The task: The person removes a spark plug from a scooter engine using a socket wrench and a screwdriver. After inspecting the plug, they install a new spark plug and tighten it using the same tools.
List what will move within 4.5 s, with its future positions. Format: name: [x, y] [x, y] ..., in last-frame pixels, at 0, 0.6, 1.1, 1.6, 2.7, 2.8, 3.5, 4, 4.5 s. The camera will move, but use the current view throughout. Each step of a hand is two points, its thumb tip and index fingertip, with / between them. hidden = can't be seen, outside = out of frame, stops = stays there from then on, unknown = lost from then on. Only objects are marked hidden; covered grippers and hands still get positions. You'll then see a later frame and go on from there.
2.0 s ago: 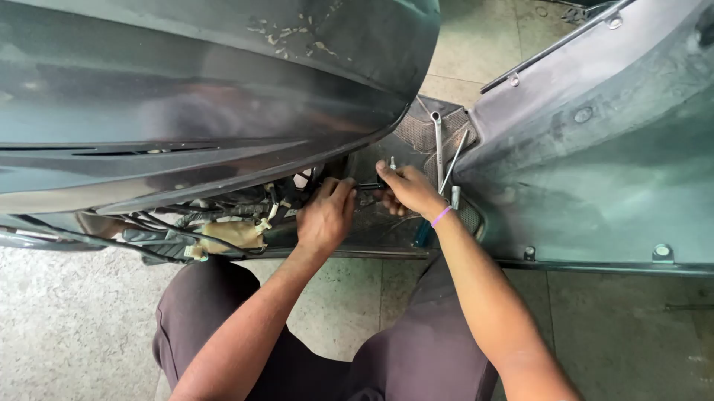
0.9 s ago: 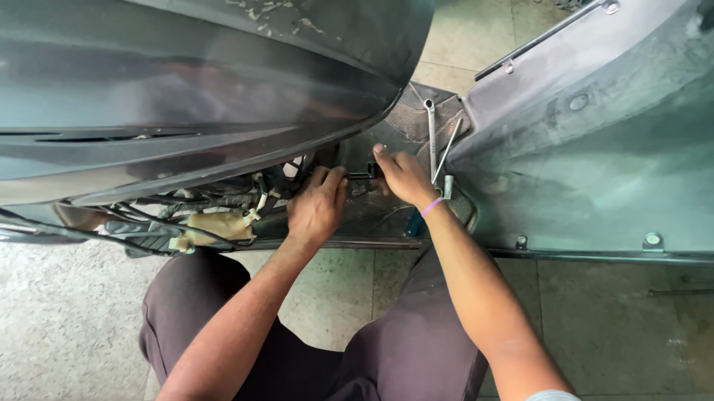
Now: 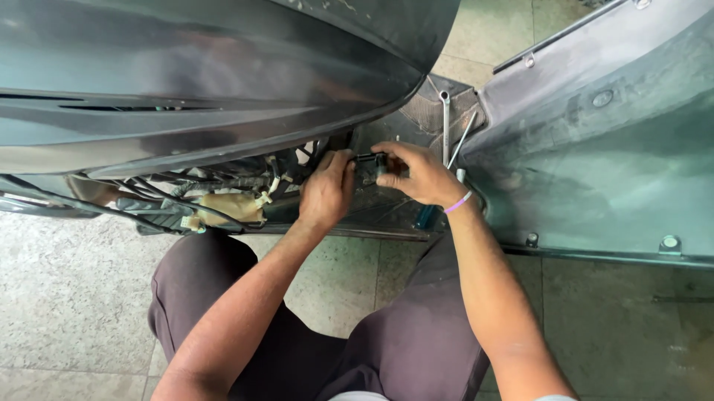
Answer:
right hand: [376, 182]/[375, 151] [376, 170]/[376, 144] [379, 175]/[378, 140] [377, 175]/[380, 145] [376, 146]/[384, 166] [372, 159]/[377, 148] [374, 177]/[375, 141] [382, 191]/[375, 139] [386, 149]/[399, 171]

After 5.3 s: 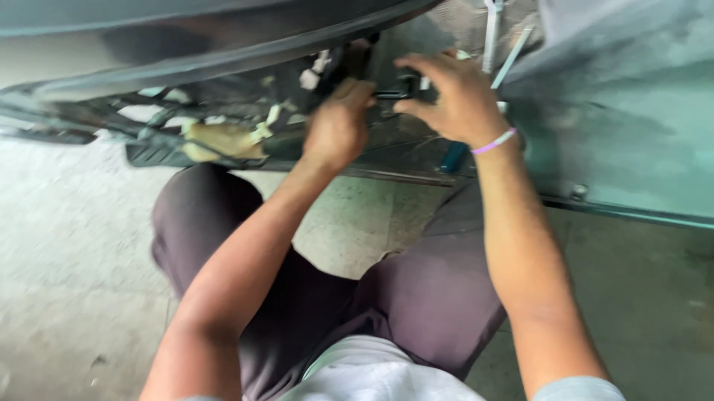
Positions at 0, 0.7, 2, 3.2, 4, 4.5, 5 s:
black L-shaped spark plug cap: [397, 92] [402, 83] [379, 123] [359, 111] [359, 111] [359, 111] hidden
spark plug: [428, 65] [428, 65] [428, 65] [412, 191] [462, 281] [383, 149] [426, 74]
left hand: [359, 103]/[373, 88] [376, 97]/[377, 82] [358, 124]/[373, 101] [399, 214]/[393, 182] [387, 311]/[402, 313] [376, 151]/[373, 141] [363, 142]/[369, 126]
right hand: [396, 108]/[402, 62] [406, 128]/[405, 67] [457, 49]/[456, 64] [427, 191]/[396, 163] [462, 351]/[470, 342] [389, 170]/[381, 134] [427, 89]/[421, 83]

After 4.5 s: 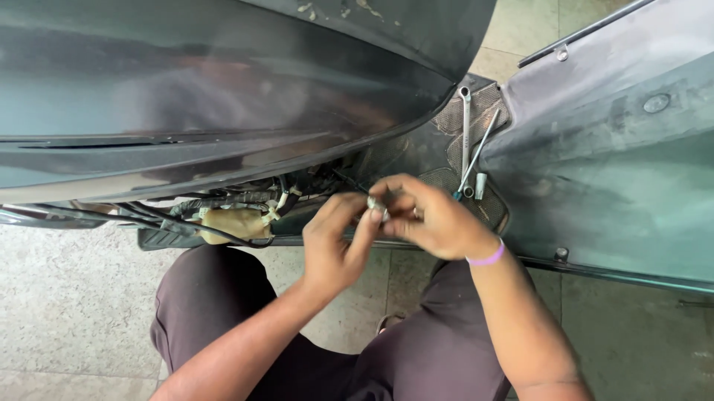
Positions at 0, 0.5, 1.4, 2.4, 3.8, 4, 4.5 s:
spark plug: [377, 208] [411, 137] [415, 134] [402, 139] hidden hidden hidden
left hand: [371, 211]/[368, 202] [358, 197]/[363, 182] [382, 174]/[375, 163] [363, 195]/[364, 183] [370, 277]/[366, 266] [368, 278]/[363, 266] [363, 280]/[362, 269]
right hand: [384, 227]/[375, 195] [413, 151]/[407, 145] [415, 147]/[411, 140] [405, 149]/[402, 146] [331, 176]/[317, 154] [328, 168]/[321, 152] [330, 168]/[321, 155]

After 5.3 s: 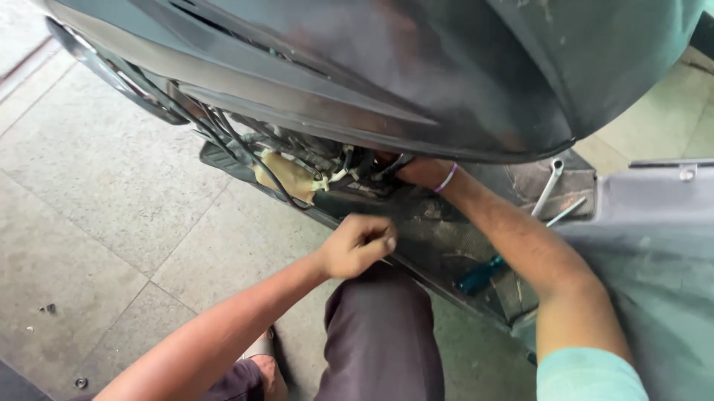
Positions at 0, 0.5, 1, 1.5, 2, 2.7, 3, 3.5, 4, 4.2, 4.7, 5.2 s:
left hand: [390, 244]/[382, 248] [386, 236]/[372, 230] [386, 234]/[371, 227] [387, 232]/[371, 225] [391, 233]/[375, 225] stops
right hand: [379, 152]/[375, 142] [376, 158]/[374, 147] [381, 158]/[378, 146] [409, 203]/[407, 191] [399, 152]/[396, 138] [391, 141]/[388, 124] [392, 142]/[389, 129] [387, 143]/[384, 126] [387, 144]/[383, 128] [390, 144]/[387, 135] [390, 143]/[383, 126] [388, 138]/[387, 128]

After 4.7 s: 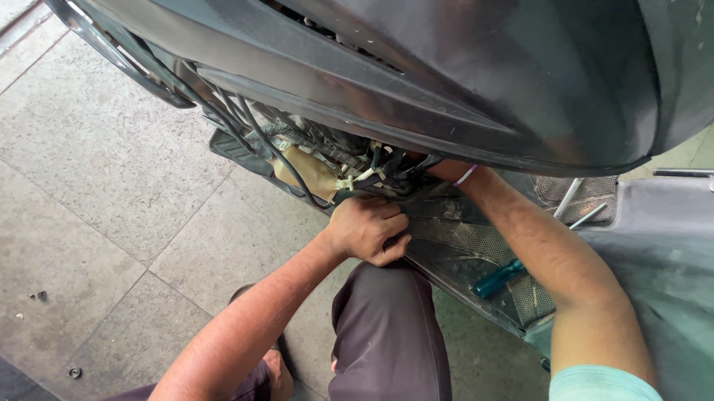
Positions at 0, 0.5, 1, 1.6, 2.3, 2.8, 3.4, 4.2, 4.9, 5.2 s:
left hand: [406, 238]/[391, 229] [406, 238]/[392, 229] [407, 237]/[391, 228] [407, 238]/[392, 230] [408, 236]/[393, 228] [408, 236]/[397, 226] [372, 175]/[377, 164] [309, 338]/[308, 311] [299, 321]/[307, 286] [301, 324]/[312, 287]
right hand: [405, 140]/[398, 122] [403, 135]/[403, 124] [403, 138]/[401, 121] [406, 140]/[403, 121] [405, 139]/[403, 122] [406, 137]/[403, 124] [401, 129]/[396, 106] [402, 136]/[399, 111] [405, 135]/[403, 108] [401, 135]/[400, 105]

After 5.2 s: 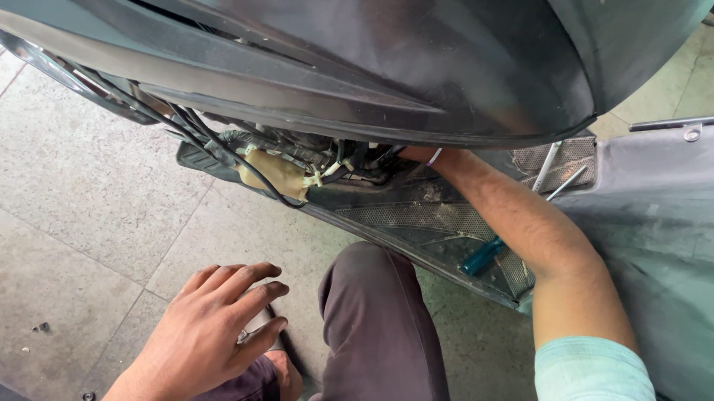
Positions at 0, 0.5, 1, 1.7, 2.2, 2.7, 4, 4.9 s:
silver socket: hidden hidden hidden [514, 229] [536, 205] hidden hidden hidden
left hand: [279, 326]/[287, 288] [281, 324]/[289, 285] [287, 333]/[295, 290] [308, 316]/[310, 288] unknown
right hand: [370, 124]/[365, 94] [369, 121]/[365, 100] [371, 122]/[365, 108] [501, 256]/[536, 222] [517, 215]/[550, 194] [391, 135]/[399, 121] [358, 141]/[350, 115] [363, 135]/[355, 110]

